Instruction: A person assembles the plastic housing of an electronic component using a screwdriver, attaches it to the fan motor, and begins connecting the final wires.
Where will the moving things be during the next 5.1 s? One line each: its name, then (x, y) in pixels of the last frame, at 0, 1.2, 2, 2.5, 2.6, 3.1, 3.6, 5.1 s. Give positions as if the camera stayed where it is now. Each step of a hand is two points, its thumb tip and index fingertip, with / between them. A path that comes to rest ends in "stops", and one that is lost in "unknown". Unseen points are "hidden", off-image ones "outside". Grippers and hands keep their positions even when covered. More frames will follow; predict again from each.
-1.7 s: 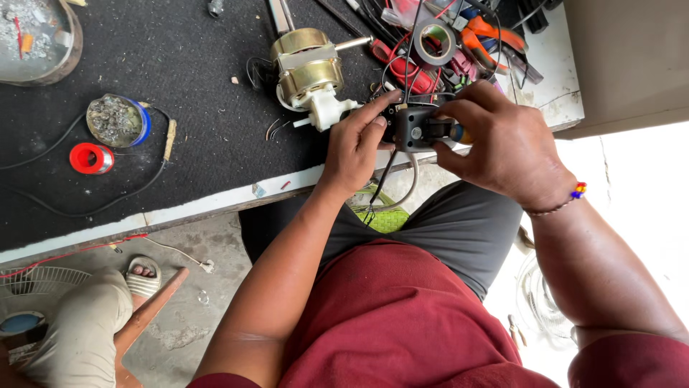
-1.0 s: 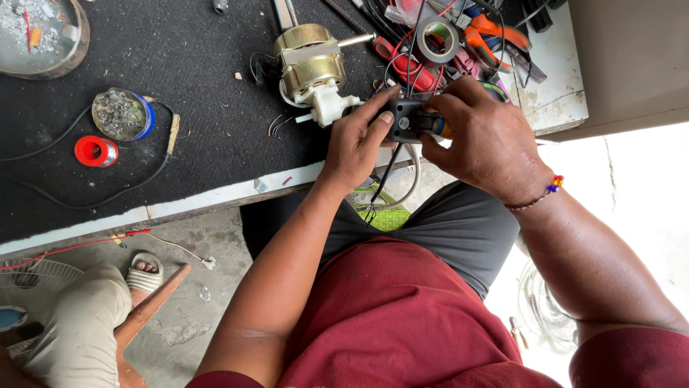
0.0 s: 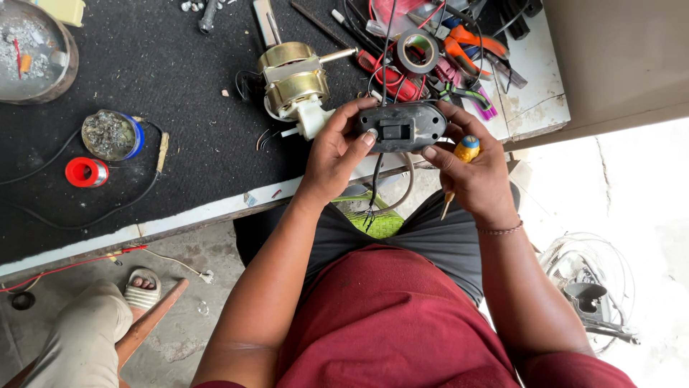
dark grey plastic housing: (399, 126) (412, 116) (432, 129) (407, 134) (406, 133) stops
yellow screwdriver with blue cap: (461, 162) (445, 155) (465, 156) (440, 161) (438, 164) (432, 154) (427, 155) (452, 123)
left hand: (370, 131)/(371, 95) (396, 148)/(377, 103) (406, 143)/(405, 127) (392, 126)/(401, 98) (392, 126)/(402, 95) (391, 117)/(405, 79) (387, 119)/(402, 83) (416, 149)/(403, 101)
right hand: (427, 154)/(443, 108) (413, 139)/(455, 84) (426, 149)/(461, 101) (397, 158)/(435, 102) (384, 181)/(429, 101) (382, 172)/(426, 86) (380, 174)/(420, 89) (419, 115)/(417, 99)

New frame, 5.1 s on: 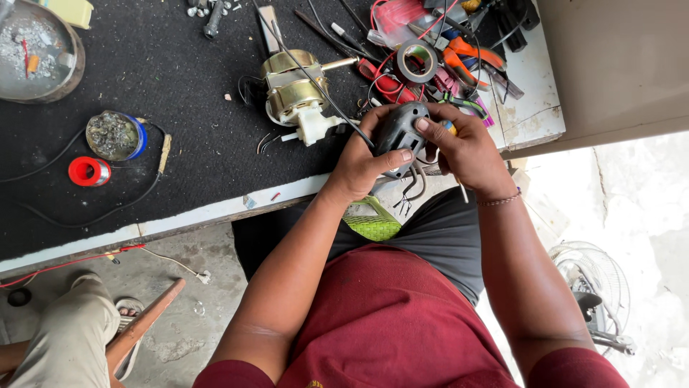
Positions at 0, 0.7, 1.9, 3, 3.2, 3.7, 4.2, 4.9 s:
dark grey plastic housing: (401, 137) (399, 127) (385, 120) (384, 118) (382, 120) (382, 123) (394, 119) (390, 119)
yellow screwdriver with blue cap: (449, 131) (456, 102) outside outside outside (242, 0) (328, 54) (441, 125)
left hand: (413, 156)/(402, 109) (405, 132)/(378, 96) (399, 127)/(380, 101) (398, 127)/(380, 98) (399, 126)/(380, 98) (400, 127)/(380, 98) (394, 128)/(377, 101) (390, 125)/(370, 100)
right hand: (417, 123)/(415, 108) (417, 102)/(427, 79) outside outside (250, 10)/(244, 7) (248, 11)/(251, 1) unknown

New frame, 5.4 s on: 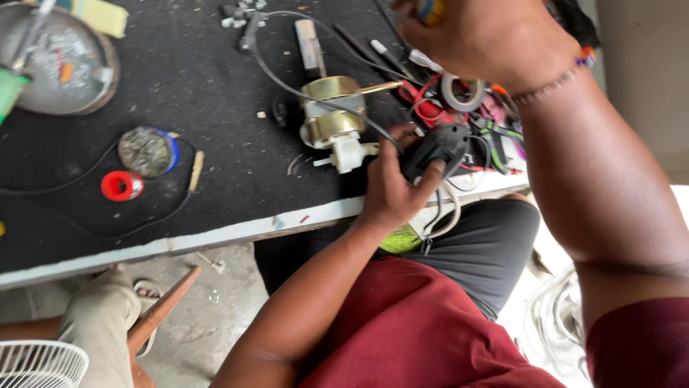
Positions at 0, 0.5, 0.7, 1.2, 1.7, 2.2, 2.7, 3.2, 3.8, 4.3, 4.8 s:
dark grey plastic housing: (436, 154) (418, 165) (419, 167) (419, 168) (420, 168) (420, 167) (422, 165) (440, 155) (439, 178) (442, 179) (440, 185)
yellow screwdriver with blue cap: (368, 67) outside outside outside outside outside outside (376, 63) (529, 190) (511, 190) (510, 178)
left hand: (438, 165)/(413, 128) (437, 167)/(409, 121) (443, 170)/(420, 139) (442, 172)/(419, 142) (443, 172)/(422, 145) (442, 173)/(420, 145) (441, 169)/(422, 137) (440, 167)/(420, 127) (446, 193)/(452, 144) (447, 193)/(453, 146) (449, 197)/(454, 150)

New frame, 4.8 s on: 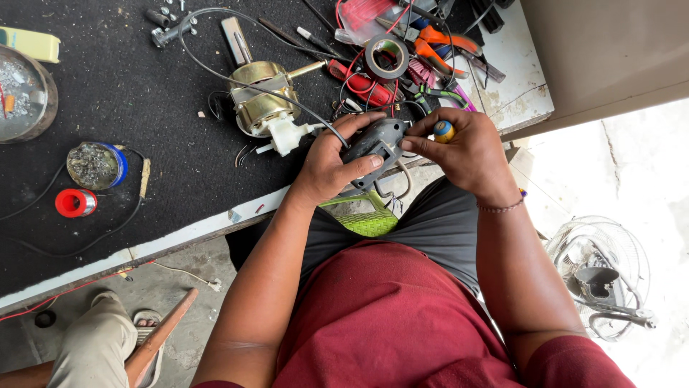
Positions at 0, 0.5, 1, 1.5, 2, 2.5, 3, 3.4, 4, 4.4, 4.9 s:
dark grey plastic housing: (376, 149) (374, 147) (374, 145) (373, 144) (373, 143) (373, 143) (374, 144) (374, 144) (366, 151) (363, 152) (361, 154)
yellow screwdriver with blue cap: (444, 131) (481, 143) (473, 126) (465, 125) (443, 118) (458, 115) (440, 121) (451, 122) (451, 135) (451, 143) (447, 159)
small metal screw: (408, 131) (404, 130) (399, 129) (396, 128) (393, 127) (396, 126) (397, 128) (399, 131) hidden hidden hidden
left hand: (385, 158)/(384, 113) (379, 152)/(380, 114) (376, 148)/(381, 113) (376, 148)/(380, 112) (378, 149)/(380, 112) (375, 146)/(379, 114) (379, 146)/(381, 113) (379, 147)/(364, 117) (375, 147)/(360, 133) (370, 152)/(360, 135) (368, 155)/(358, 134)
right hand: (401, 143)/(411, 134) (471, 112)/(477, 118) (547, 98)/(502, 119) (524, 96)/(484, 121) (480, 118)/(456, 93) (469, 117)/(484, 67) (436, 124)/(450, 79) (460, 128)/(471, 76) (466, 143)/(474, 91) (469, 158)/(478, 106) (454, 174)/(458, 141)

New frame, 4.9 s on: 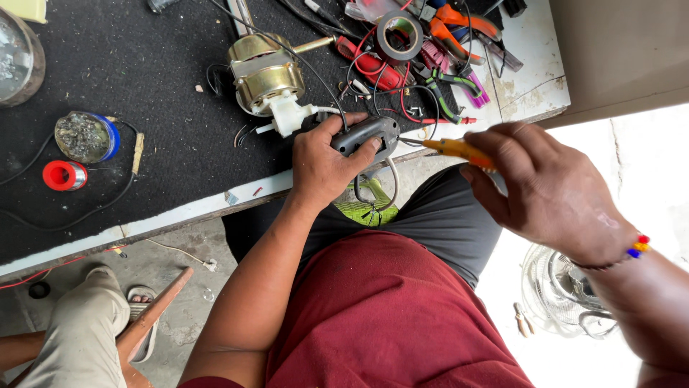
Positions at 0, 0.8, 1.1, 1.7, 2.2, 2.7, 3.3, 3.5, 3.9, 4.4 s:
yellow screwdriver with blue cap: (458, 150) (448, 157) (452, 153) (445, 156) (443, 153) (445, 153) (444, 154) (453, 155) (442, 153) (448, 152)
right hand: (464, 167)/(472, 131) (462, 177)/(483, 162) (465, 173)/(480, 141) (465, 171)/(471, 150) (466, 172)/(473, 157) (464, 172)/(469, 149) (465, 176)/(468, 153) (465, 169)/(494, 167) (466, 173)/(467, 146) (467, 167)/(478, 152)

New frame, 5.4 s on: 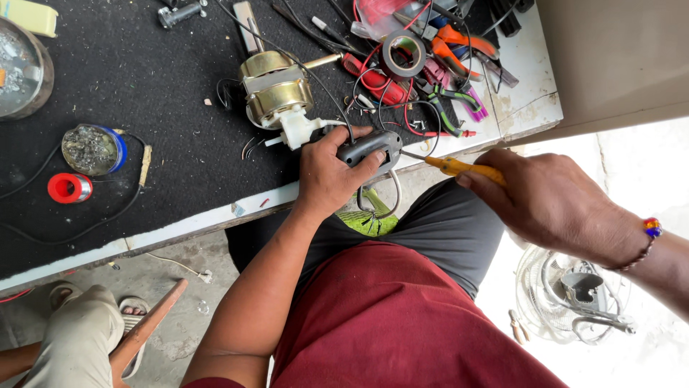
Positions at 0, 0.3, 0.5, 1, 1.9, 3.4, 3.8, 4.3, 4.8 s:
yellow screwdriver with blue cap: (458, 168) (446, 171) (453, 173) (436, 168) (506, 141) (499, 138) (495, 138) (451, 172) (450, 180)
left hand: (379, 155)/(369, 134) (376, 155)/(367, 132) (377, 157)/(369, 133) (379, 157)/(369, 134) (376, 156)/(367, 130) (370, 160)/(351, 133) (365, 155)/(367, 142) (370, 156)/(373, 130) (371, 158)/(380, 149)
right hand: (466, 188)/(484, 177) (478, 186)/(468, 171) (463, 194)/(468, 171) (458, 185)/(444, 162) (495, 162)/(502, 131) (491, 152)/(499, 127) (489, 154)/(495, 127) (451, 193)/(452, 157) (451, 200)/(448, 165)

